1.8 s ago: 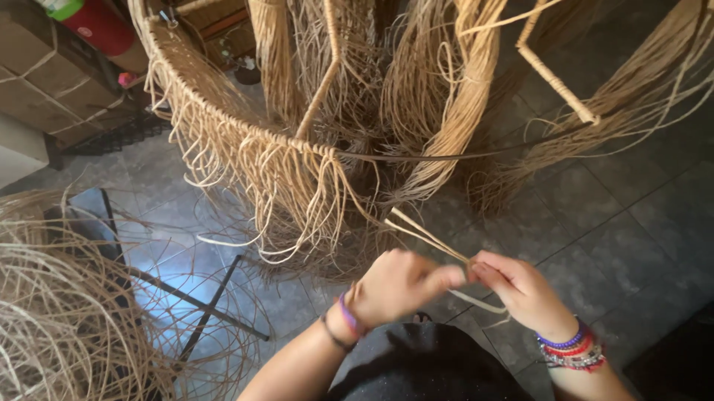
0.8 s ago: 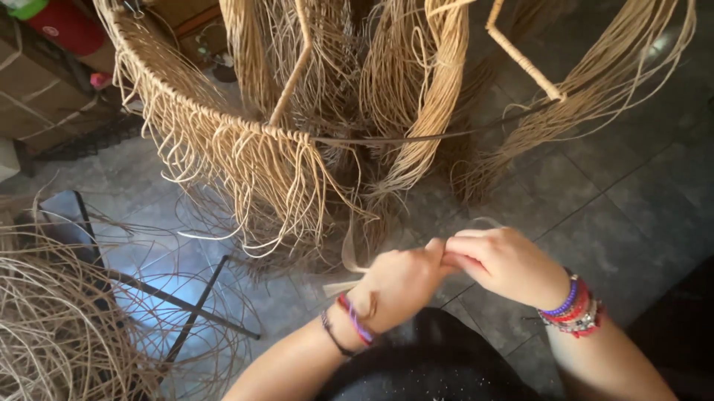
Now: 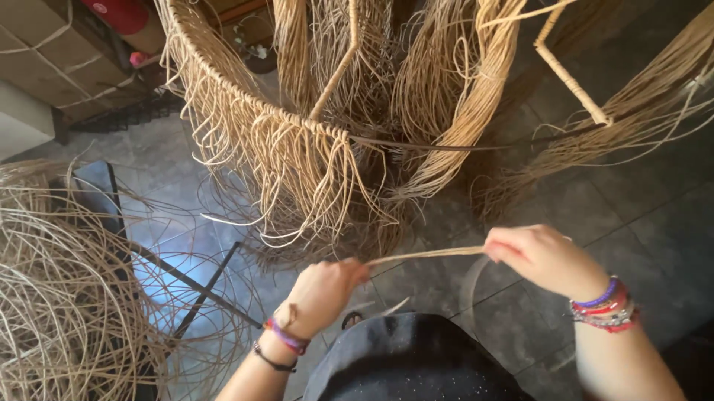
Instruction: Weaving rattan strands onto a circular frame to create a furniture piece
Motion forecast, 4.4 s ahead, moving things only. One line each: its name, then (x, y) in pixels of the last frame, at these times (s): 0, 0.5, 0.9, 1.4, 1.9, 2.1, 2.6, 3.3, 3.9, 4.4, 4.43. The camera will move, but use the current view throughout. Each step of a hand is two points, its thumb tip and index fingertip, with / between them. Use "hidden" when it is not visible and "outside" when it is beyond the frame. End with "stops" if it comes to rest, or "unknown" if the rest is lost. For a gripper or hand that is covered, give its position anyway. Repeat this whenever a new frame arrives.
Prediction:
thin tan rattan strand: (430, 254) (415, 253) (419, 258) (418, 262) (405, 254) (417, 243) (469, 141) (480, 182) (494, 162) (481, 178) (480, 178)
left hand: (371, 273)/(363, 274) (364, 273)/(351, 278) (401, 270)/(389, 269) (410, 272)/(403, 264) (369, 262)/(368, 266) (380, 259)/(381, 261) (450, 226)/(458, 213) (479, 232)/(468, 236) (483, 147)/(466, 127) (467, 236)/(450, 216) (465, 234)/(447, 218)
right hand: (489, 248)/(495, 260) (468, 245)/(473, 257) (437, 256)/(437, 255) (433, 260)/(417, 254) (449, 254)/(436, 252) (458, 241)/(451, 238) (500, 148)/(498, 133) (492, 207)/(469, 196) (497, 179)/(491, 174) (480, 203)/(474, 210) (478, 203)/(472, 212)

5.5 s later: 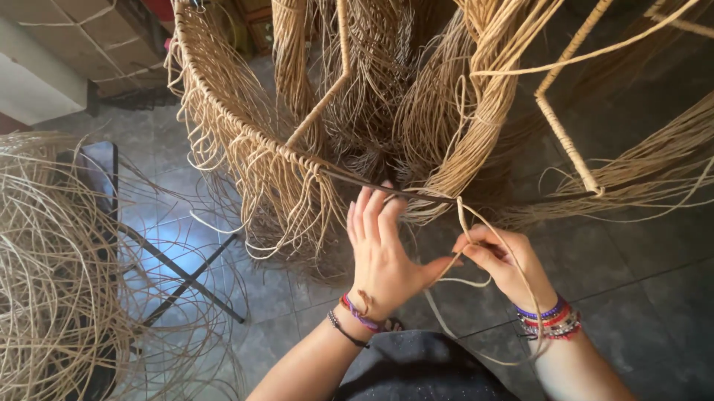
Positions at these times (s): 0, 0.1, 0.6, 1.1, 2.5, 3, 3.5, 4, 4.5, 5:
thin tan rattan strand: (463, 228) (464, 228) (462, 226) (462, 230) (453, 231) (409, 225) (377, 219) (387, 204) (388, 200) (379, 198)
left hand: (455, 262)/(405, 205) (451, 258)/(409, 200) (401, 247)/(391, 249) (445, 239)/(454, 205) (389, 279)/(385, 247) (319, 248)/(364, 253) (367, 198)/(385, 216) (364, 134)/(366, 163) (348, 96)/(348, 136) (352, 234)/(361, 265)
right hand: (461, 246)/(456, 243) (462, 247)/(457, 243) (462, 242)/(455, 238) (453, 248)/(445, 255) (454, 248)/(434, 259) (408, 242)/(394, 255) (397, 240)/(402, 227) (399, 234)/(404, 231) (403, 241)/(390, 242) (380, 260)/(383, 228)

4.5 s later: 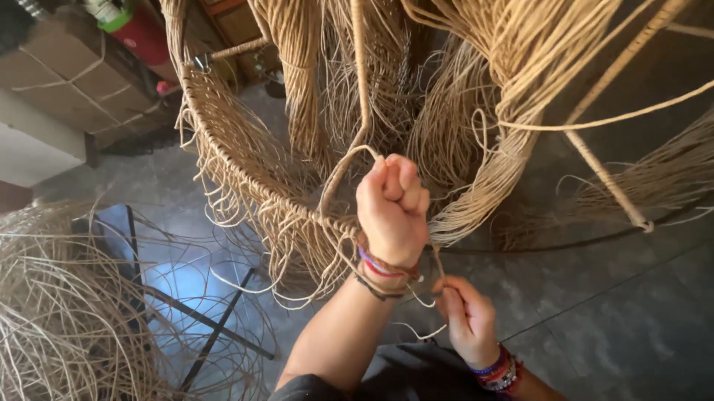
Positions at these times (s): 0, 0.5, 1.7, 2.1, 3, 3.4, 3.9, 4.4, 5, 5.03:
thin tan rattan strand: (437, 262) (428, 263) (344, 253) hidden hidden hidden hidden hidden hidden hidden
left hand: (383, 164)/(388, 203) (417, 317)/(424, 339) (364, 307)/(363, 300) (192, 396)/(201, 391) outside outside/(55, 396) outside outside outside outside/(108, 395)
right hand: (449, 291)/(434, 292) (429, 313)/(425, 278) (414, 283)/(404, 254) outside/(217, 382) outside outside (37, 382)/(57, 384) outside outside outside

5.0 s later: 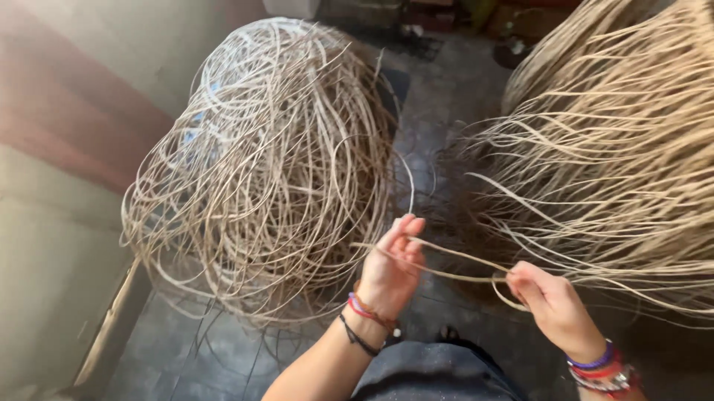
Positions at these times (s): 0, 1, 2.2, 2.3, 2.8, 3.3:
thin tan rattan strand: (460, 254) (544, 281) (489, 277) (498, 287) (545, 348) outside
left hand: (400, 222)/(409, 219) (521, 269)/(540, 276) (461, 257)/(486, 279) (493, 294)/(512, 319) (573, 361)/(584, 380) (635, 384)/outside
right hand: (519, 276)/(518, 297) (593, 303)/(574, 299) (524, 310)/(515, 286) (520, 318)/(511, 292) outside/(596, 376) outside

